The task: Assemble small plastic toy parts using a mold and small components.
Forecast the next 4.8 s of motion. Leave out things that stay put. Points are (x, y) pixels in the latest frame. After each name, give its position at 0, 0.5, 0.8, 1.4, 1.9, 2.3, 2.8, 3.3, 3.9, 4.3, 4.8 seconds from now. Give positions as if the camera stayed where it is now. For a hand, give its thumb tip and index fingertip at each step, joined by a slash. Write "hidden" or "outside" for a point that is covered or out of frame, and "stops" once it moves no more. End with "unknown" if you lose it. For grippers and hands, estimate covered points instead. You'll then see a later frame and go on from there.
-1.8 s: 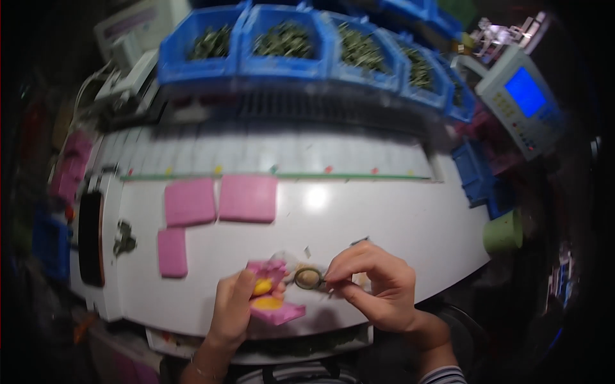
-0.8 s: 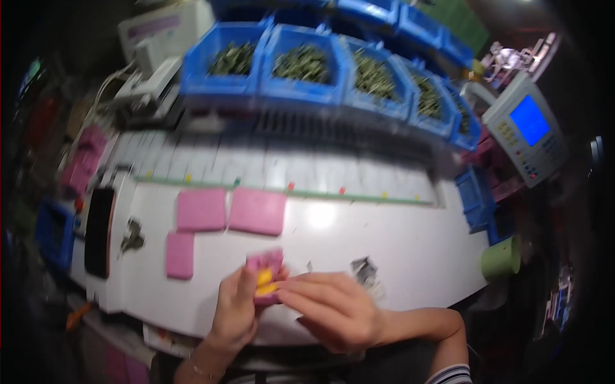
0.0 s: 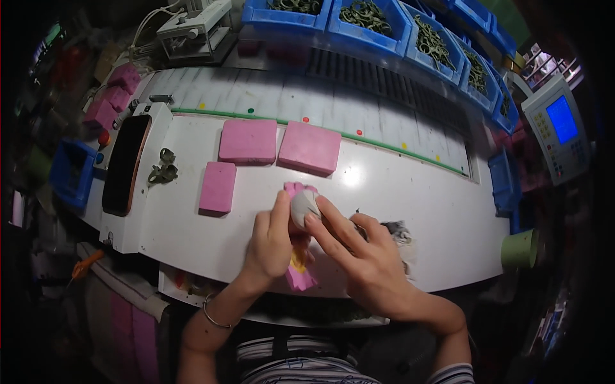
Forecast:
pink rubber mold with yellow insert: (300, 242) (304, 238) (304, 222) (307, 234) (308, 237) (307, 219) (272, 223) (285, 224) (303, 234) (299, 234) (308, 238)
white cloth powder pouch: (352, 228) (359, 220) (366, 213) (355, 221) (358, 221) (355, 227) (355, 227) (335, 208) (320, 208) (323, 205) (319, 221)
left hand: (277, 187)/(313, 224) (284, 179)/(316, 220) (281, 178)/(315, 209) (287, 177)/(320, 202) (287, 179)/(316, 204) (295, 204)/(306, 188) (248, 171)/(291, 199) (262, 176)/(297, 197) (279, 183)/(313, 209) (275, 187)/(307, 212) (277, 184)/(319, 207)
right hand: (342, 255)/(318, 218) (344, 244)/(323, 214) (363, 234)/(339, 219) (346, 241)/(330, 222) (346, 246)/(324, 216) (326, 234)/(325, 221) (328, 259)/(331, 219) (361, 235)/(339, 197) (341, 244)/(326, 202) (342, 245)/(330, 204) (347, 258)/(330, 216)

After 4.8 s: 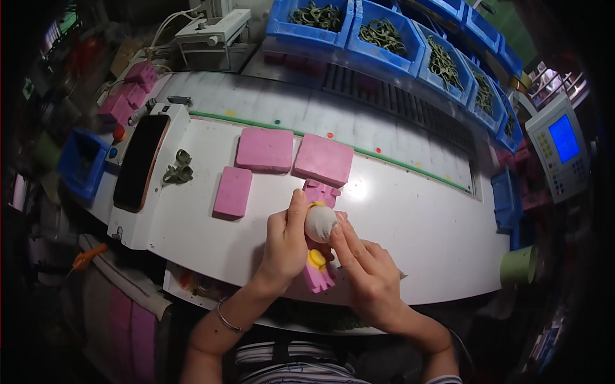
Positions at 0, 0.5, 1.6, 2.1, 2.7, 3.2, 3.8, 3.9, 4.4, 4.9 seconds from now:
pink rubber mold with yellow insert: (317, 245) (311, 237) (340, 249) (320, 225) (204, 77) hidden hidden hidden hidden hidden
white cloth powder pouch: (330, 229) (349, 216) (381, 251) stops
pink rubber mold with yellow insert: (233, 192) (233, 192) (233, 192) (233, 192) (233, 192) (249, 199) (318, 228) (314, 227) (317, 242) (317, 248)
green wax ring with stem: hidden hidden hidden hidden hidden hidden (312, 222) (303, 215) (316, 219) (317, 234)
left hand: (291, 192)/(329, 216) (290, 196)/(322, 224) (303, 233)/(342, 235) (315, 215)/(330, 189) (202, 86)/(192, 77) (262, 221)/(241, 181) (295, 208)/(324, 220) (281, 198)/(319, 212) (292, 199)/(325, 224) (300, 201)/(330, 231)
right hand: (353, 266)/(340, 224) (352, 259)/(343, 221) (338, 269)/(363, 213) (324, 243)/(340, 203) (313, 246)/(308, 232) (302, 256)/(305, 214) (307, 261)/(341, 230) (307, 274)/(332, 251) (334, 220)/(332, 201) (327, 223)/(345, 219)

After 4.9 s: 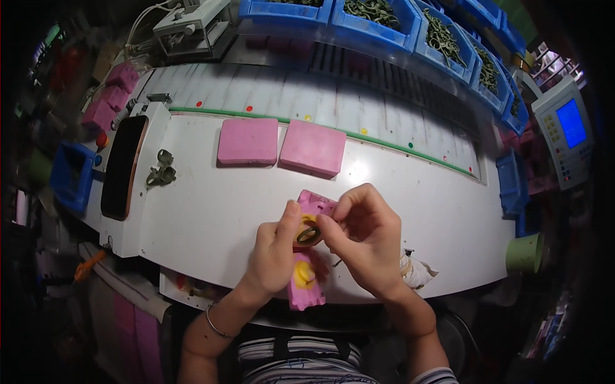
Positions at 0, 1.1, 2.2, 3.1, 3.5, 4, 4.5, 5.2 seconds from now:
pink rubber mold with yellow insert: (307, 252) (297, 286) (154, 293) (179, 309) (243, 321) (259, 326) (242, 321) (249, 326)
green wax ring with stem: (309, 233) (339, 283) (155, 228) (186, 229) (274, 233) (287, 237) (258, 255) (259, 266)
small thin metal blade: hidden hidden hidden hidden (312, 246) (315, 243) (286, 276) (290, 285)
left hand: (288, 198)/(325, 227) (310, 279)/(331, 263) (145, 249)/(157, 240) (189, 253)/(201, 240) (276, 259)/(280, 253) (294, 263)/(299, 256) (264, 293)/(263, 277) (257, 301)/(259, 288)
right hand: (320, 222)/(339, 216) (349, 290)/(366, 271) (256, 304)/(241, 298) (281, 289)/(265, 283) (321, 260)/(315, 247) (327, 255)/(324, 241) (289, 284)/(292, 270) (288, 294)/(291, 283)

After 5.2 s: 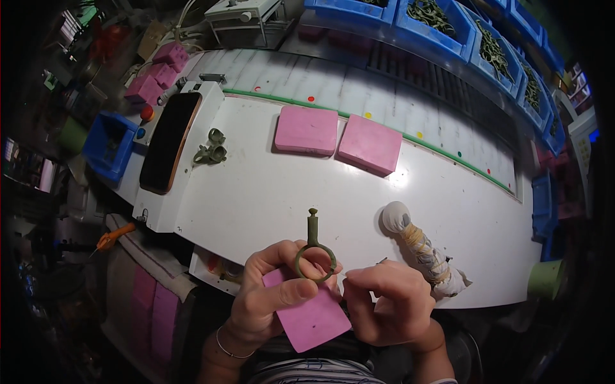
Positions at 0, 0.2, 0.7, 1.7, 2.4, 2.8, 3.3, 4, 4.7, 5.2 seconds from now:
green wax ring with stem: (314, 253) (313, 258) (308, 261) (309, 261) (311, 261) (315, 259) (317, 264) (324, 268) (321, 268) (325, 261)
small thin metal blade: (343, 276) (343, 276) (343, 277) (342, 278) (347, 274) (345, 289) (350, 282) (351, 290) (347, 292) (353, 286)
left hand: (308, 289)/(310, 276) (303, 293)/(306, 280) (308, 300)/(299, 284) (312, 295)/(302, 280) (296, 292)/(301, 279) (296, 286)/(307, 276) (296, 289)/(308, 280) (319, 295)/(313, 281) (309, 296)/(308, 281) (302, 281)/(318, 274)
right hand: (336, 286)/(348, 273) (338, 291)/(348, 276) (355, 285)/(357, 278) (357, 289)/(354, 277) (365, 289)/(363, 284) (362, 297)/(354, 297) (361, 294)/(362, 290) (367, 299)/(353, 290) (368, 303)/(358, 299) (370, 296)/(360, 289)

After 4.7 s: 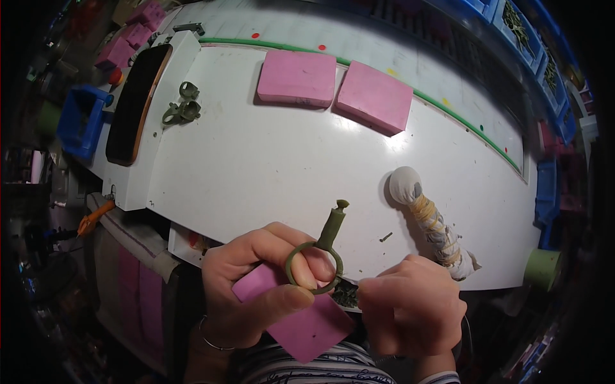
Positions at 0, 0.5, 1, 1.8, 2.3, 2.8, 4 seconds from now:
pink rubber mold with yellow insert: (300, 320) (294, 318) (298, 323) (249, 313) (171, 293) (198, 307) (393, 287)
green wax ring with stem: (318, 257) (324, 248) (342, 259) (282, 232) (168, 228) (204, 241) (446, 257)
small thin metal blade: (350, 280) (357, 274) (365, 284) (361, 261) hidden hidden hidden
left hand: (303, 297)/(301, 273) (293, 281)/(314, 263) (302, 275)/(330, 272) (241, 230)/(267, 252) (148, 243)/(168, 242) (187, 262)/(204, 259) (407, 256)/(409, 250)
right hand: (374, 292)/(364, 291) (378, 285)/(367, 281) (387, 300)/(378, 304) (367, 280)/(362, 269) (251, 272)/(250, 265) (271, 286)/(248, 267) (461, 266)/(463, 251)

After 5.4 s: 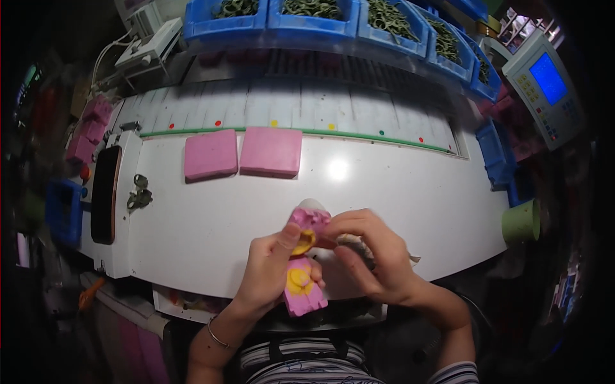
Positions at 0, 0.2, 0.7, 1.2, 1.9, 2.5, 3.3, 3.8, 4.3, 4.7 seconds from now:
white cloth powder pouch: (354, 246) (334, 224) (322, 208) (331, 242) (329, 241) (336, 237) (336, 240) (320, 256) (299, 263) (301, 262)
pink rubber mold with yellow insert: (305, 261) (283, 244) (277, 239) (285, 248) (287, 246) (294, 251) (297, 253) (281, 240) (258, 223) (268, 232)
left hand: (289, 219)/(321, 241) (251, 201)/(299, 212) (247, 203)/(293, 222) (255, 201)/(297, 219) (252, 208)/(296, 217) (261, 207)/(302, 219) (267, 199)/(314, 214) (274, 225)/(283, 190) (228, 216)/(252, 185) (238, 217)/(261, 187)
right hand: (340, 254)/(331, 224) (359, 255)/(344, 214) (336, 255)/(311, 215) (335, 266)/(304, 229) (324, 265)/(301, 236) (332, 259)/(304, 230) (329, 263)/(304, 238) (369, 280)/(314, 243) (339, 301)/(294, 253) (342, 292)/(292, 258)

